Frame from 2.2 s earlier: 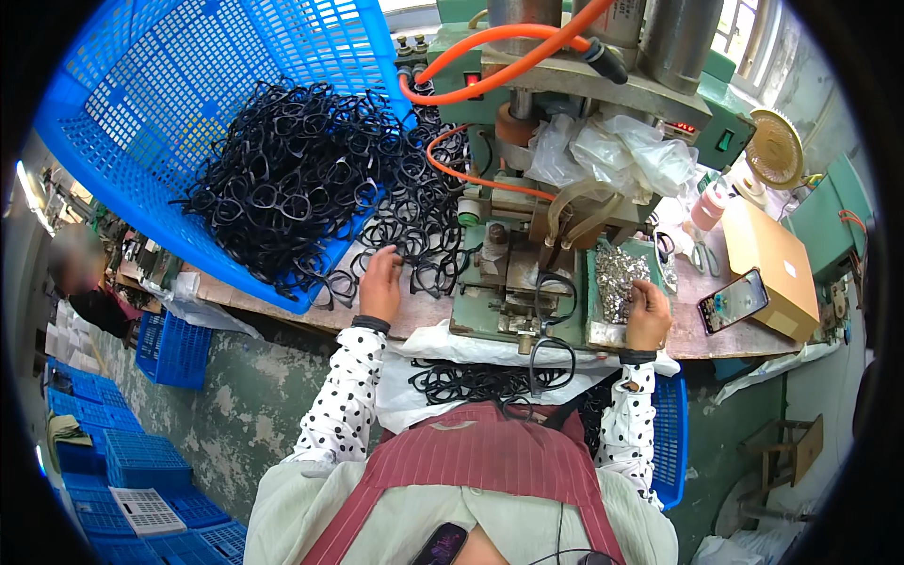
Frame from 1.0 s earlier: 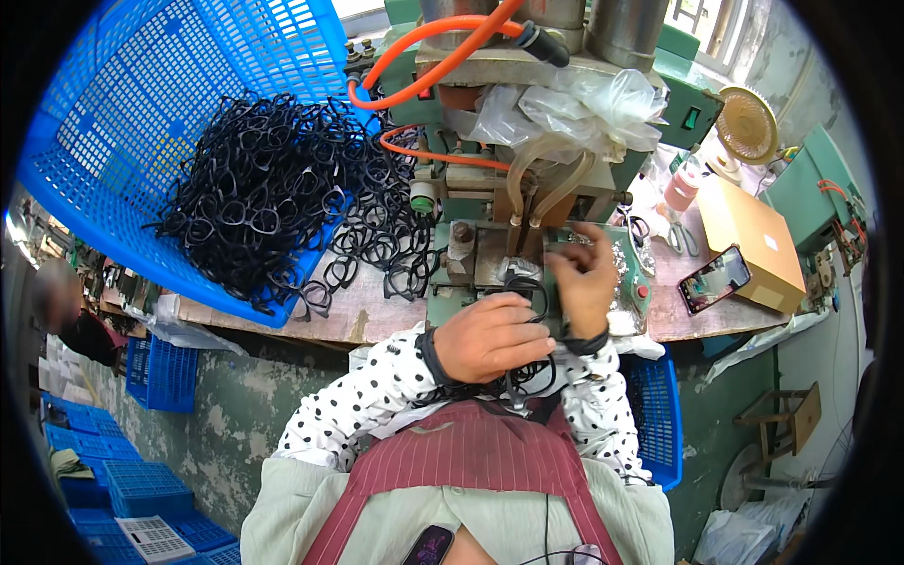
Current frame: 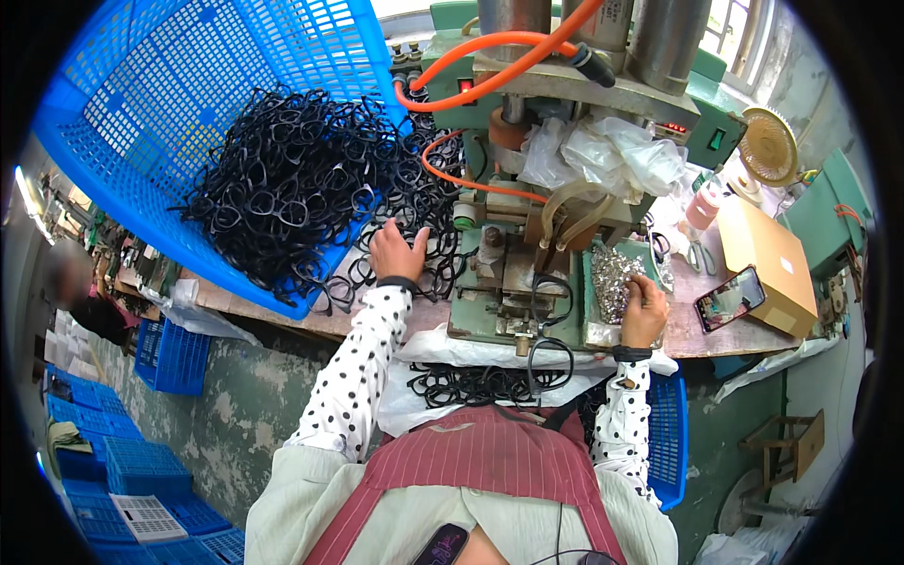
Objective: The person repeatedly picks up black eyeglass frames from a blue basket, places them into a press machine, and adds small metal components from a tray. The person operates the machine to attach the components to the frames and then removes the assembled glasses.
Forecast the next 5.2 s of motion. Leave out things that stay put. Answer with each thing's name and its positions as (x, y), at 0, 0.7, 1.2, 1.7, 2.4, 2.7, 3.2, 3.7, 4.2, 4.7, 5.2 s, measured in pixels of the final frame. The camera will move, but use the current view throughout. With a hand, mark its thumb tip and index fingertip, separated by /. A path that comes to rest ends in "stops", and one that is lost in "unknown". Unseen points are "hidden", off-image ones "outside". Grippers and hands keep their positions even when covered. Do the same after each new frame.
black eyeglass frame: hidden (387, 255) (472, 289) (550, 332) (547, 336) (547, 336) (547, 336) (547, 336) hidden hidden hidden
black eyeglass frame: hidden hidden hidden hidden hidden hidden (410, 231) (453, 273) (550, 334) stops
left hand: (424, 231)/(392, 221) (402, 256)/(396, 260) (470, 280)/(471, 260) (538, 342)/(569, 332) (437, 259)/(442, 249) (412, 263)/(424, 255) (417, 233)/(417, 225) (456, 265)/(451, 247) (544, 346)/(567, 330) (498, 323)/(494, 306) (389, 262)/(379, 268)
right hand: (630, 283)/(633, 277) (592, 276)/(592, 263) (544, 265)/(569, 248) (632, 289)/(644, 281) (639, 293)/(641, 293) (639, 292)/(638, 288) (577, 280)/(589, 262) (545, 266)/(572, 243) (623, 289)/(637, 274) (630, 283)/(633, 281) (628, 284)/(631, 279)

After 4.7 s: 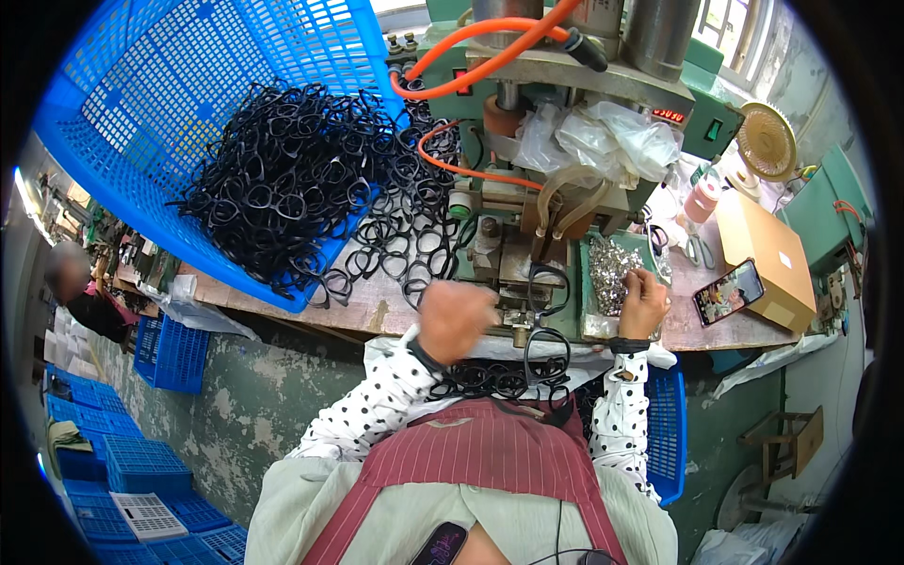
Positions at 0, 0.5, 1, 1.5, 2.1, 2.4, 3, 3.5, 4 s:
black eyeglass frame: hidden (377, 253) (420, 238) (475, 283) (546, 326) stops
black eyeglass frame: hidden hidden hidden hidden hidden hidden hidden (407, 260) (476, 229)
left hand: (495, 314)/(491, 297) (386, 255)/(376, 261) (419, 244)/(416, 231) (481, 274)/(483, 261) (533, 336)/(567, 323) (530, 334)/(564, 321) (436, 284)/(433, 272) (409, 260)/(404, 254) (465, 234)/(461, 217)
right hand: (628, 276)/(631, 273) (626, 276)/(629, 271) (576, 278)/(577, 263) (537, 256)/(566, 227) (608, 248)/(626, 233) (614, 282)/(621, 275) (629, 271)/(631, 271) (633, 272)/(632, 268) (580, 260)/(589, 251)

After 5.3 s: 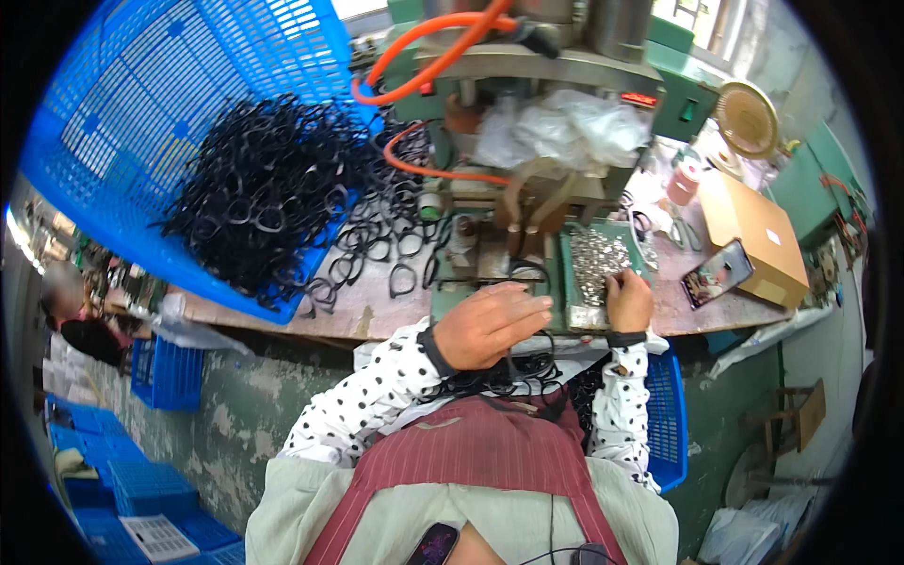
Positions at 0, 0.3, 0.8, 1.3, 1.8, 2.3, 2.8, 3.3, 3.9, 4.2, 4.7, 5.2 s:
black eyeglass frame: hidden hidden (386, 253) (484, 268) (509, 330) (526, 319) (519, 319) (519, 319) (519, 319) hidden hidden hidden
black eyeglass frame: hidden hidden hidden hidden hidden hidden hidden (387, 249) (436, 274) (446, 286) (396, 204) (422, 216)
left hand: (517, 329)/(545, 314) (454, 310)/(454, 278) (389, 241)/(384, 232) (505, 315)/(520, 291) (513, 345)/(536, 328) (516, 343)/(548, 325) (419, 251)/(409, 237) (398, 261)/(382, 244) (443, 275)/(440, 264) (455, 287)/(453, 274) (415, 218)/(420, 196) (412, 232)/(420, 212)
right hand: (610, 278)/(617, 282) (604, 266)/(606, 265) (613, 264)/(615, 264) (542, 264)/(545, 249) (510, 253)/(534, 227) (595, 274)/(603, 265) (605, 260)/(608, 260) (605, 264)/(607, 260) (542, 260)/(540, 251) (509, 252)/(536, 216) (512, 249)/(541, 225) (506, 253)/(537, 220)

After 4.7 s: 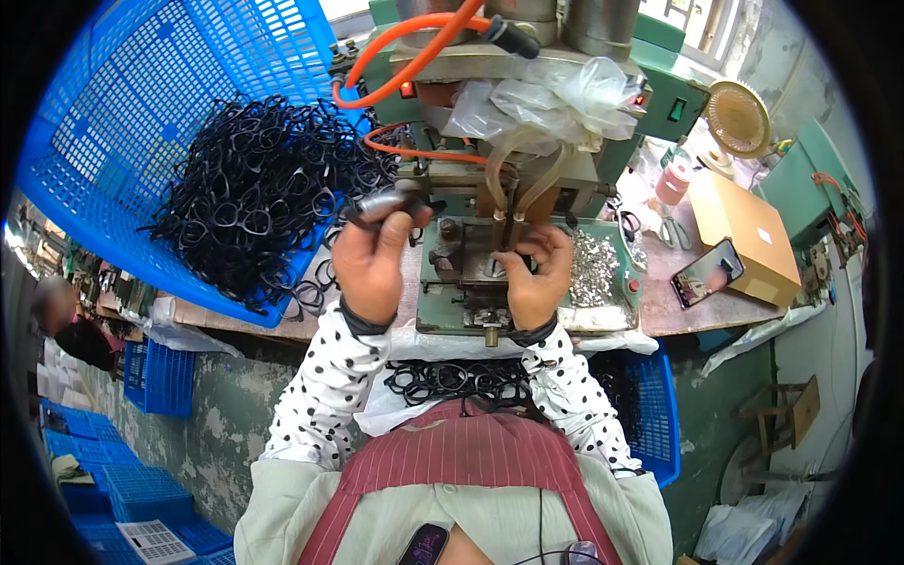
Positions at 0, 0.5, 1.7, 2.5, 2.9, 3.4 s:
black eyeglass frame: (384, 206) (409, 219) (510, 322) (510, 322) (510, 322) hidden
black eyeglass frame: hidden hidden hidden (358, 278) (395, 253) (508, 317)
left hand: (402, 221)/(408, 198) (400, 234)/(408, 215) (482, 333)/(494, 310) (373, 247)/(366, 242) (392, 257)/(390, 244) (507, 338)/(526, 323)
right hand: (502, 251)/(532, 227) (496, 255)/(528, 222) (605, 265)/(606, 260) (580, 265)/(581, 258) (516, 268)/(526, 244) (535, 249)/(559, 220)

